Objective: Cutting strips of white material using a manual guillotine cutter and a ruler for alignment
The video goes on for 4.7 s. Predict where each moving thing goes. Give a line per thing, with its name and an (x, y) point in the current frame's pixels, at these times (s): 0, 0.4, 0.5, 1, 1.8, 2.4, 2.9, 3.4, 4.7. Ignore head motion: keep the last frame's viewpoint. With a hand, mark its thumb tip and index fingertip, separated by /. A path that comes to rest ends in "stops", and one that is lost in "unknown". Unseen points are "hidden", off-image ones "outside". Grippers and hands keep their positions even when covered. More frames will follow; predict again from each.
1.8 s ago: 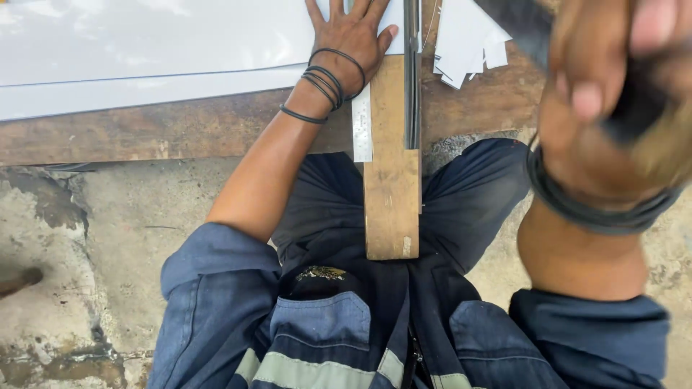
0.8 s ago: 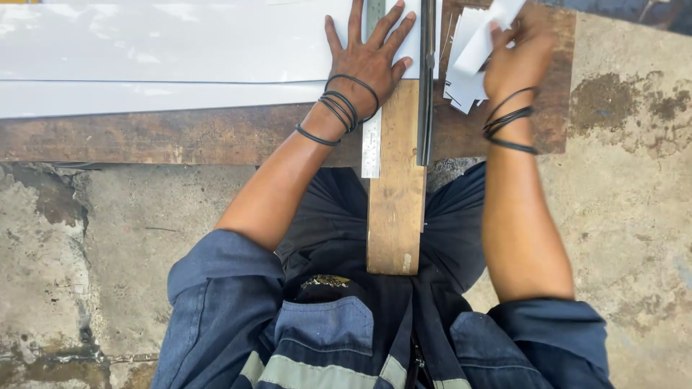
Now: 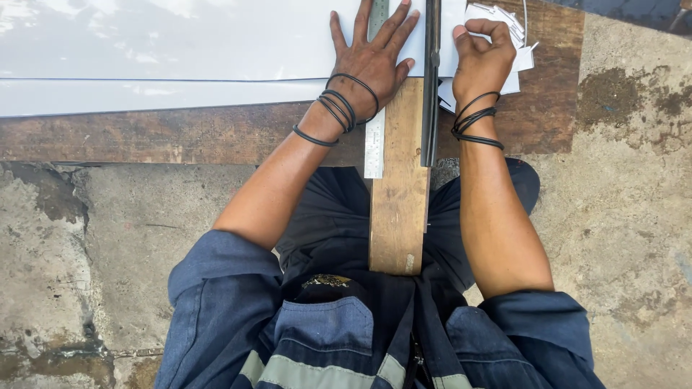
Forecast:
black guillotine blade arm: (633, 13) (633, 13) (633, 13) (633, 13) (633, 13) (633, 13) (633, 13) (633, 13) (513, 52)
small white template strip: (454, 38) (454, 43) (453, 42) (450, 43) (450, 48) (452, 47) (452, 51) (451, 48) (615, 44)
left hand: (409, 61)/(416, 13) (414, 60)/(414, 15) (414, 60)/(415, 14) (416, 60)/(414, 15) (406, 57)/(413, 14) (414, 40)/(413, 12) (412, 50)/(416, 11) stops
right hand: (461, 32)/(470, 27) (455, 36)/(466, 32) (452, 36)/(465, 31) (454, 37)/(462, 34) (454, 44)/(462, 40) (458, 45)/(465, 42) (457, 47)/(465, 42) (458, 42)/(465, 40) (585, 9)/(517, 19)

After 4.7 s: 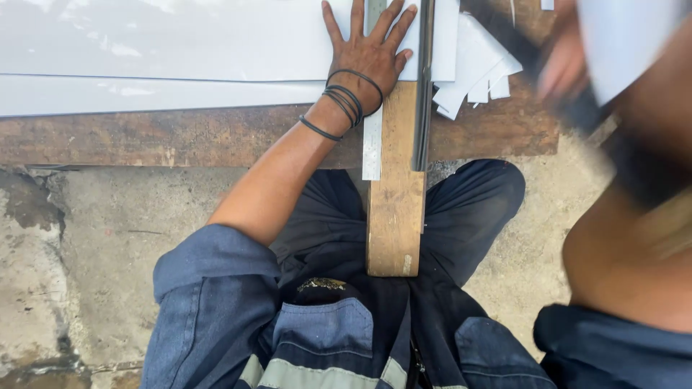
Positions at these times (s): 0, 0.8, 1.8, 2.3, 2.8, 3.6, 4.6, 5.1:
black guillotine blade arm: (519, 49) (434, 100) (588, 7) hidden hidden hidden hidden (440, 119)
long glossy white sheet: (205, 37) (205, 37) (205, 37) (205, 37) (237, 33) (228, 42) stops
small white template strip: (627, 43) (415, 195) hidden hidden (454, 44) (452, 37) (436, 170) (427, 249)
left hand: (410, 45)/(413, 5) (404, 41)/(410, 2) (418, 37)/outside (412, 62)/(417, 14) (417, 67)/(420, 17) (419, 64)/(420, 20) (416, 56)/(420, 8) (418, 31)/(403, 25)
right hand: (603, 6)/(528, 14) (428, 192)/(432, 188) (644, 52)/(645, 102) unknown

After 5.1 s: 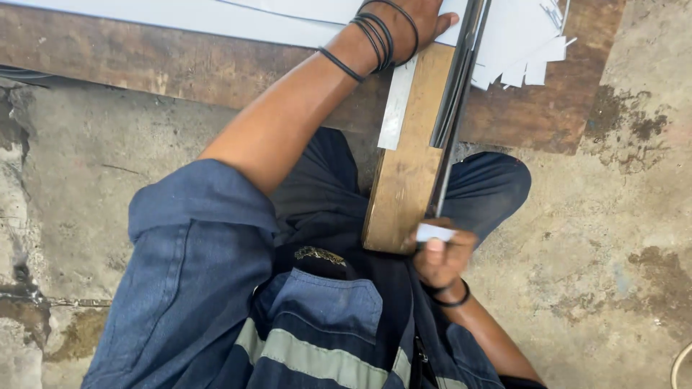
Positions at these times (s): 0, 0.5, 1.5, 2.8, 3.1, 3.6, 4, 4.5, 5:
black guillotine blade arm: (460, 108) hidden hidden hidden hidden hidden (561, 51) (468, 105) (640, 152)
long glossy white sheet: (265, 5) (265, 5) outside outside stops
small white template strip: (435, 232) (456, 156) (493, 23) (492, 21) (492, 22) (577, 45) outside (465, 232) outside
left hand: (452, 15)/(436, 8) (445, 25)/outside (445, 39)/outside (448, 27)/outside (449, 28)/outside (446, 25)/outside (447, 29)/outside (441, 25)/(429, 12) (444, 29)/outside

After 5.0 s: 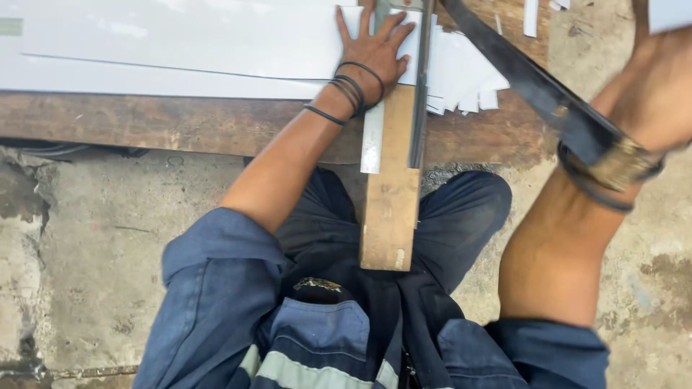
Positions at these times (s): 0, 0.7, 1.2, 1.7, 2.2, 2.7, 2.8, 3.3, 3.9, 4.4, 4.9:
small white template strip: (670, 14) (427, 205) (478, 195) (480, 109) (468, 70) hidden hidden hidden hidden hidden hidden
pile of white strips: (463, 73) (463, 73) (463, 73) (463, 73) (452, 86) (459, 76) (461, 79) (466, 87) (464, 87) (462, 81) (466, 76)
left hand: (404, 53)/(409, 21) (330, 193)/(323, 203) (335, 161)/(328, 164) (340, 156)/(336, 160) (342, 157)/(338, 160) (346, 158)/(341, 162) stops
right hand: (685, 30)/(662, 33) (418, 217)/(416, 219) (481, 194)/(476, 200) (489, 91)/(491, 105) (454, 75)/(472, 94) (443, 78)/(477, 78) (448, 82)/(479, 83) (471, 83)/(499, 105) (450, 92)/(487, 88) (445, 97)/(479, 91) (446, 96)/(468, 89)

